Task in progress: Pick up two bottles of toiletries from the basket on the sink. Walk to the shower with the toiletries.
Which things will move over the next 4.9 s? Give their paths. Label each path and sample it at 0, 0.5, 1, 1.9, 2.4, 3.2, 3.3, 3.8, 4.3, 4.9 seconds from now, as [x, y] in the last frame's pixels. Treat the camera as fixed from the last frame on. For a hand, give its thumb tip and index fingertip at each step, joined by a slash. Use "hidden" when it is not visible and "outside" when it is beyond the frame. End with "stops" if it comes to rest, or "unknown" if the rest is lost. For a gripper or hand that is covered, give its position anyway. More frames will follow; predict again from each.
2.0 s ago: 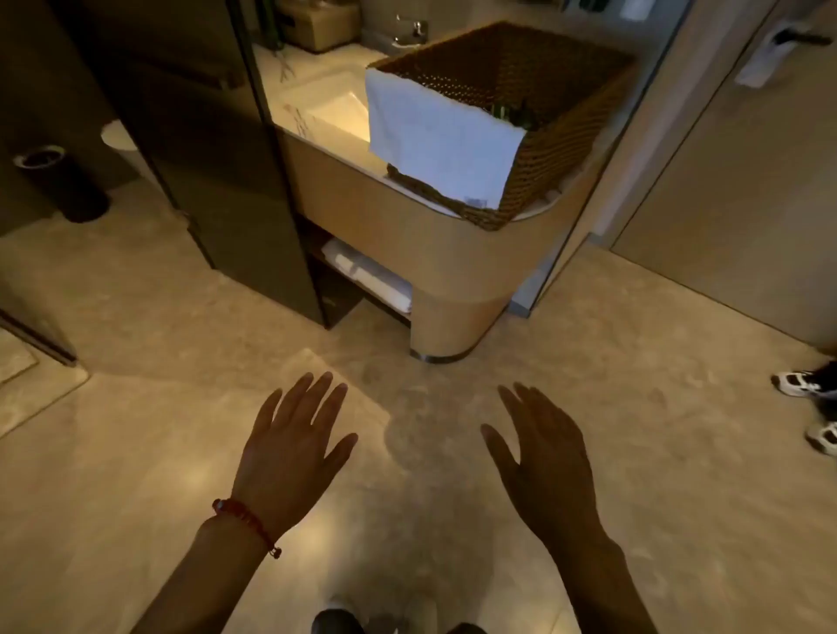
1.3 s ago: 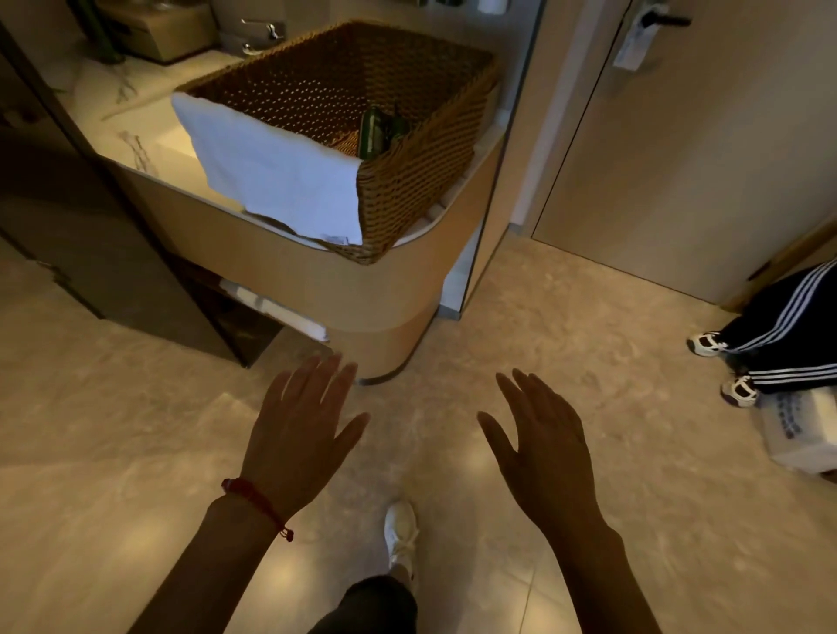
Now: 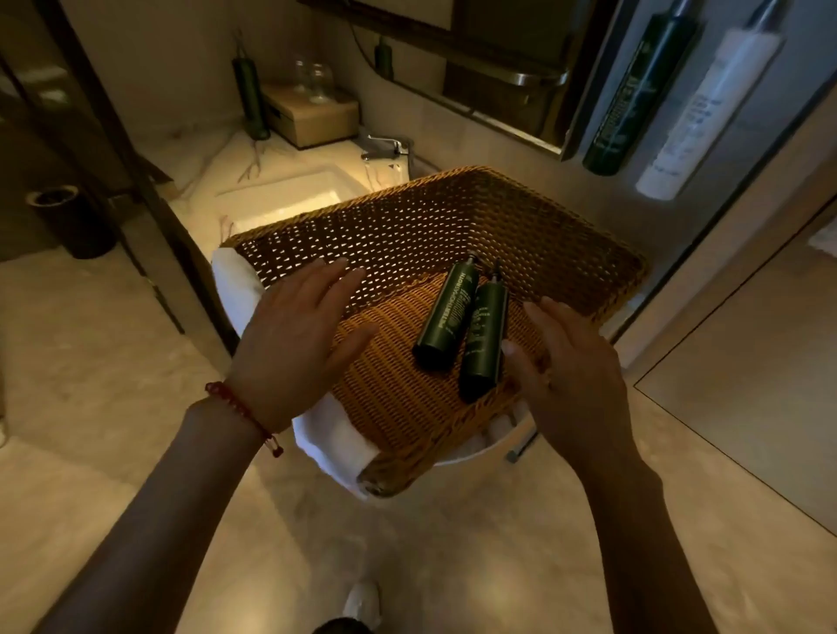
dark green shampoo pump bottle: [446, 316] [446, 316] [446, 316] [444, 312] [437, 295] [434, 223] [429, 228] [428, 294] outside hidden
dark green body cleanser pump bottle: [484, 339] [484, 339] [484, 339] [484, 345] [490, 315] [500, 255] [500, 253] [585, 343] outside hidden
left hand: [375, 326]/[357, 276] [451, 237]/[454, 211] [465, 277]/[451, 278] [470, 289]/[439, 281] [466, 277]/[448, 279] [460, 192]/[453, 187] [455, 191]/[447, 188] [450, 195]/[433, 206] [212, 459]/[253, 390] unknown
right hand: [510, 343]/[528, 304] [503, 252]/[510, 236] [502, 260]/[506, 269] [471, 293]/[497, 305] [487, 269]/[508, 275] [522, 188]/[537, 194] [527, 181]/[537, 189] [619, 204]/[582, 215] [478, 478]/[451, 394] unknown

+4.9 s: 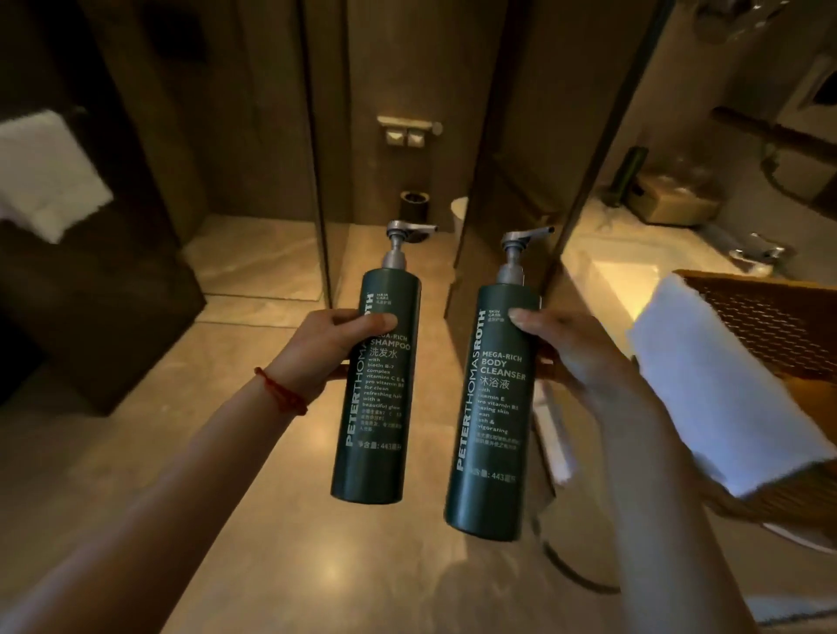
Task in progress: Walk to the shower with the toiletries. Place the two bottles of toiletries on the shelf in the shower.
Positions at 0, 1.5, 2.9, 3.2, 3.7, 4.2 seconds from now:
dark green shampoo pump bottle: [378, 384] [164, 185] [205, 85] [197, 71] [157, 49] [108, 16]
dark green body cleanser pump bottle: [494, 409] [225, 188] [232, 82] [222, 67] [183, 49] [129, 20]
left hand: [398, 327]/[393, 326] [165, 153]/[165, 163] [206, 69]/[205, 72] [197, 55]/[195, 57] [153, 28]/[146, 30] outside
right hand: [506, 323]/[498, 323] [213, 143]/[215, 151] [228, 58]/[230, 60] [216, 43]/[218, 45] [170, 19]/[169, 20] outside

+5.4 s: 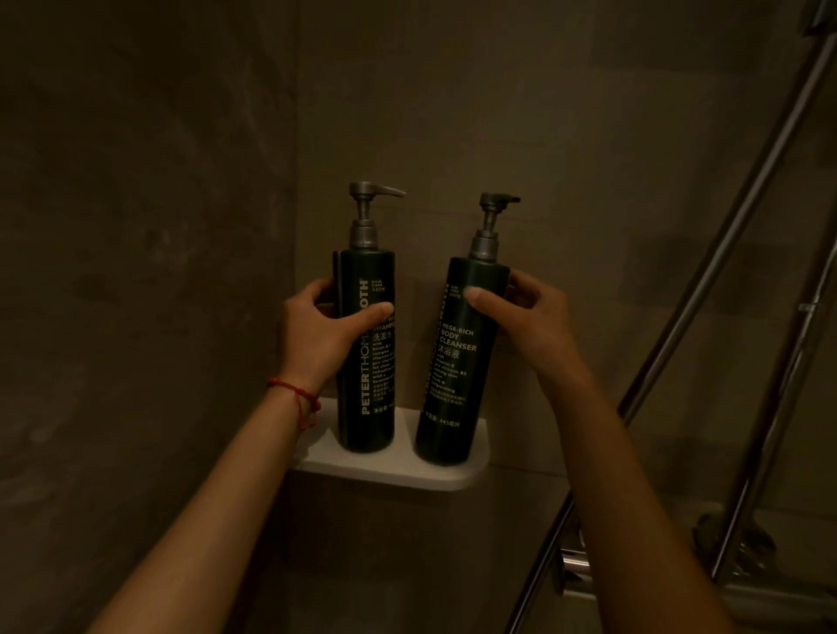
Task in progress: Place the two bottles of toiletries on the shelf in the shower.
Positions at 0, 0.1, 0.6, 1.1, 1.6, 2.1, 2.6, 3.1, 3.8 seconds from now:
left hand: [389, 306]/[358, 278] [388, 306]/[354, 277] [383, 313]/[350, 278] [377, 372]/[341, 331] [353, 374]/[349, 343] [360, 378]/[345, 340] stops
right hand: [465, 293]/[477, 266] [459, 293]/[473, 263] [457, 310]/[477, 270] [439, 374]/[469, 341] [455, 380]/[463, 350] [439, 390]/[459, 353] stops

